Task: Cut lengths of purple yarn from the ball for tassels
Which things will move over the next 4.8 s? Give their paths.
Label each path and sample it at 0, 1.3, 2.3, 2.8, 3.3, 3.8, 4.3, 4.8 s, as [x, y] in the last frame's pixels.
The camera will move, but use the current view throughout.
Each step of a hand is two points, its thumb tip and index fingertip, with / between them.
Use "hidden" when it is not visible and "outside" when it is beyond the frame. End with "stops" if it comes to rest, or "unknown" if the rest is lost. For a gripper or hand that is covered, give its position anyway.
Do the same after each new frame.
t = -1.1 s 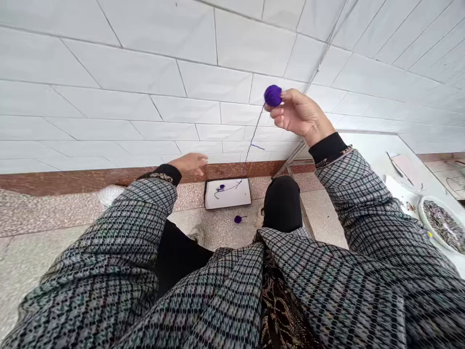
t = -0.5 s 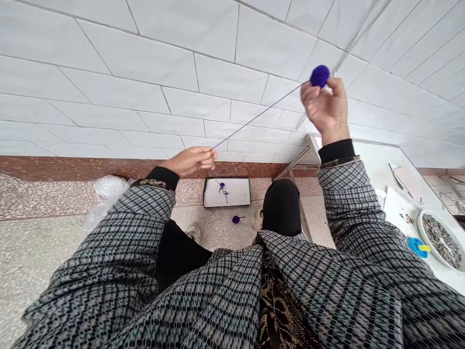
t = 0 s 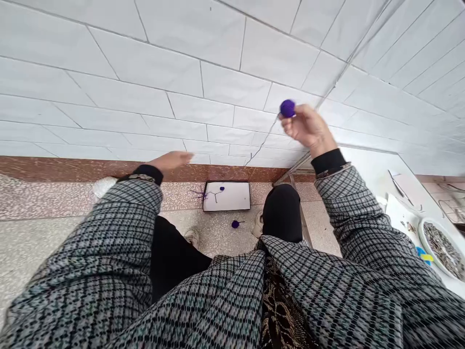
large purple yarn ball: [288, 109] [239, 177] [254, 136] [238, 143] [234, 162] [235, 158] [232, 167] [233, 175]
left hand: [203, 153]/[199, 157] [220, 160]/[215, 164] [220, 162]/[221, 152] [233, 160]/[233, 162] [224, 162]/[223, 165] [223, 165]/[221, 167] [222, 164]/[221, 167] [224, 168]/[224, 172]
right hand: [283, 101]/[286, 111] [242, 182]/[234, 176] [249, 131]/[252, 132] [232, 142]/[239, 142] [233, 165]/[231, 158] [233, 162]/[233, 155] [234, 171]/[231, 162] [233, 178]/[231, 172]

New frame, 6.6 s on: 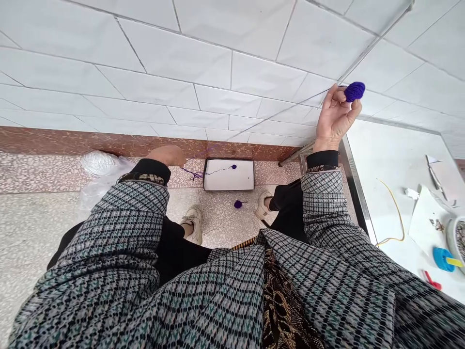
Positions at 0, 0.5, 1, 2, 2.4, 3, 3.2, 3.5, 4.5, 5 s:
large purple yarn ball: [355, 92] [242, 132] [240, 134] [263, 111] [273, 109] [256, 106] [237, 150] [250, 112] [259, 135] [345, 91]
right hand: [350, 98]/[355, 100] [239, 132]/[239, 129] [236, 137]/[241, 129] [259, 108]/[260, 108] [270, 101]/[263, 108] [247, 110]/[252, 108] [236, 154]/[236, 143] [244, 112]/[249, 108] [261, 143]/[246, 129] [340, 98]/[341, 98]

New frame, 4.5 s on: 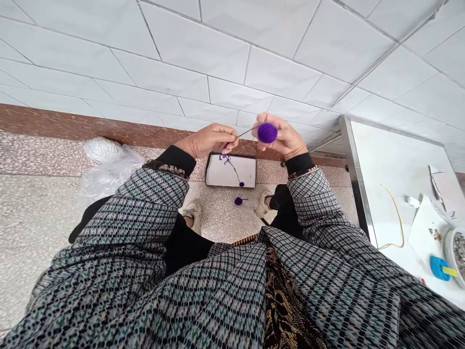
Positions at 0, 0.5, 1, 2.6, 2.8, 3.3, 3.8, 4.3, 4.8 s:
large purple yarn ball: [267, 133] [353, 96] [344, 94] [358, 99] [289, 103] [257, 110] [242, 143] [243, 144] [282, 95]
left hand: [240, 144]/[233, 148] [196, 136]/[185, 143] [188, 146]/[183, 148] [147, 102]/[118, 112] [192, 119]/[173, 119] [239, 129]/[242, 137] [225, 132]/[223, 139] [229, 141]/[224, 146] [234, 135]/[232, 135]
right hand: [269, 141]/[255, 126] [348, 103]/[348, 103] [353, 95]/[347, 101] [344, 94]/[349, 100] [290, 99]/[293, 101] [250, 106]/[258, 111] [240, 147]/[239, 133] [243, 149]/[240, 135] [276, 88]/[273, 95]

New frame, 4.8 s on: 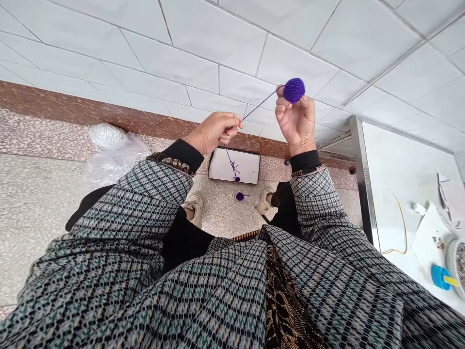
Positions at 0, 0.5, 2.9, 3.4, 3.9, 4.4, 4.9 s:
large purple yarn ball: [294, 90] [248, 147] hidden [260, 115] [271, 106] [282, 130] [292, 92]
small purple yarn ball: [237, 179] [237, 179] [237, 179] [237, 179] [224, 166] [231, 168] [231, 171]
left hand: [241, 129]/[239, 129] [240, 134]/[236, 137] [253, 120]/[259, 120] [238, 125]/[241, 133] [243, 132]/[241, 138] [252, 124]/[242, 129] [255, 132]/[244, 143]
right hand: [289, 82]/[284, 90] [250, 150]/[247, 139] unknown

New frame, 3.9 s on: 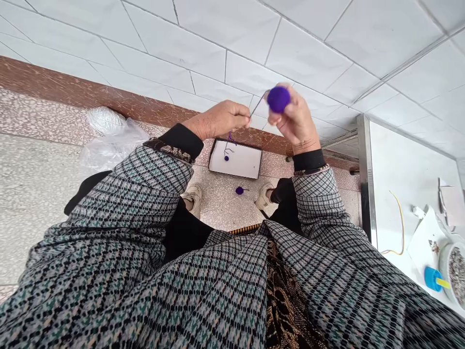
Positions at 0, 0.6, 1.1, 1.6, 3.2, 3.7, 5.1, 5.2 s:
large purple yarn ball: [278, 99] [288, 125] [301, 85] [279, 107] hidden [254, 131] [282, 110] [281, 90]
small purple yarn ball: [226, 158] [233, 161] [233, 164] [229, 163] [243, 168] [243, 168] [227, 170] [227, 170]
left hand: [246, 125]/[244, 130] [257, 116]/[247, 121] [260, 125]/[247, 136] [253, 126]/[242, 131] [252, 130]/[252, 138] [248, 128]/[248, 134] [243, 120]/[240, 126] [248, 132]/[245, 137]
right hand: [267, 104]/[268, 97] [292, 129]/[282, 116] [298, 93]/[294, 86] [274, 115]/[269, 97] unknown

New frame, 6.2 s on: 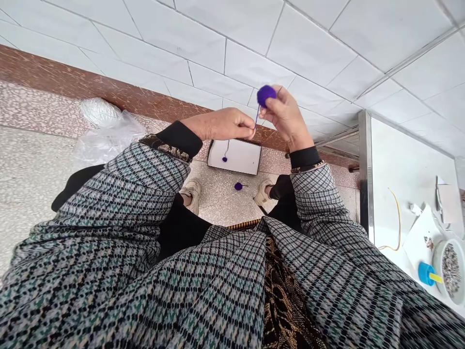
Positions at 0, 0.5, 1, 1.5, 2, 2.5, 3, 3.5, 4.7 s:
large purple yarn ball: [266, 96] [264, 97] [257, 112] [256, 121] [252, 127] [248, 133] [251, 127] [248, 134] [236, 149]
small purple yarn ball: [225, 159] [221, 165] [217, 158] [225, 159] [227, 160] [221, 162] [215, 161] [221, 148] [241, 166]
left hand: [248, 131]/[244, 137] [249, 130]/[245, 137] [248, 130]/[244, 137] [247, 129]/[245, 136] [245, 121]/[243, 129] [247, 125]/[244, 131] [247, 126]/[244, 133] [245, 124]/[242, 131] [228, 144]/[224, 148]
right hand: [255, 104]/[262, 98] [252, 104]/[261, 98] [250, 115]/[258, 107] [248, 122]/[254, 111] unknown

